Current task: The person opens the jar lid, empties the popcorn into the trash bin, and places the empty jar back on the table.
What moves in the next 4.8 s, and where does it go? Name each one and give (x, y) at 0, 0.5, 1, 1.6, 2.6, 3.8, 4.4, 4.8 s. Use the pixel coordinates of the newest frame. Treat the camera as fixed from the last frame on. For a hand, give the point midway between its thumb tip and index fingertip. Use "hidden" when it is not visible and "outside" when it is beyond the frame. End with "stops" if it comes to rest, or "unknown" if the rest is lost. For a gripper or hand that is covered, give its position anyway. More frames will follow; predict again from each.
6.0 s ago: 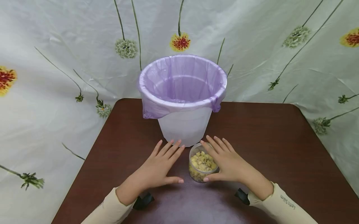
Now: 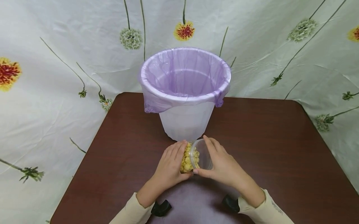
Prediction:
clear plastic jar: (191, 157) (193, 159) (194, 159) (194, 158) (194, 158) (194, 159) (191, 156) (179, 144)
clear round jar lid: (203, 156) (205, 158) (214, 156) (239, 147) (239, 152) stops
yellow popcorn: (188, 159) (190, 160) (190, 160) (190, 160) (190, 160) (190, 161) (187, 158) (178, 144)
left hand: (183, 158) (184, 159) (184, 160) (182, 159) (182, 159) (182, 160) (178, 157) (166, 146)
right hand: (192, 152) (194, 159) (204, 157) (228, 145) (226, 149) (222, 64) (218, 70) (218, 71)

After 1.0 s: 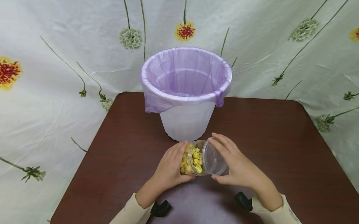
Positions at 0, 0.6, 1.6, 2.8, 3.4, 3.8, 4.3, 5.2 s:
clear plastic jar: (194, 159) (195, 159) (195, 159) (195, 159) (192, 156) (180, 144) (168, 115) (162, 27)
clear round jar lid: (215, 157) (239, 147) (239, 153) stops
yellow popcorn: (191, 161) (190, 160) (190, 160) (190, 161) (187, 158) (178, 145) (167, 119) (157, 39)
left hand: (184, 160) (183, 159) (183, 159) (183, 160) (179, 157) (167, 146) (152, 119) (150, 31)
right hand: (204, 158) (228, 145) (227, 149) (223, 64) (219, 70) stops

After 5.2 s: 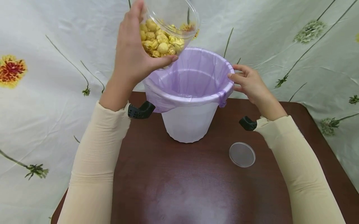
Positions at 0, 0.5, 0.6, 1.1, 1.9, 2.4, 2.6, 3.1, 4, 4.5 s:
clear plastic jar: (166, 28) (173, 32) (172, 34) (176, 41) (173, 53) (182, 55) (186, 58) (196, 56) (207, 152) (205, 165)
yellow popcorn: (160, 39) (168, 41) (169, 42) (187, 63) hidden hidden hidden hidden hidden hidden
left hand: (154, 32) (166, 32) (167, 33) (169, 33) (167, 52) (176, 53) (178, 53) (183, 57) (192, 150) (193, 164)

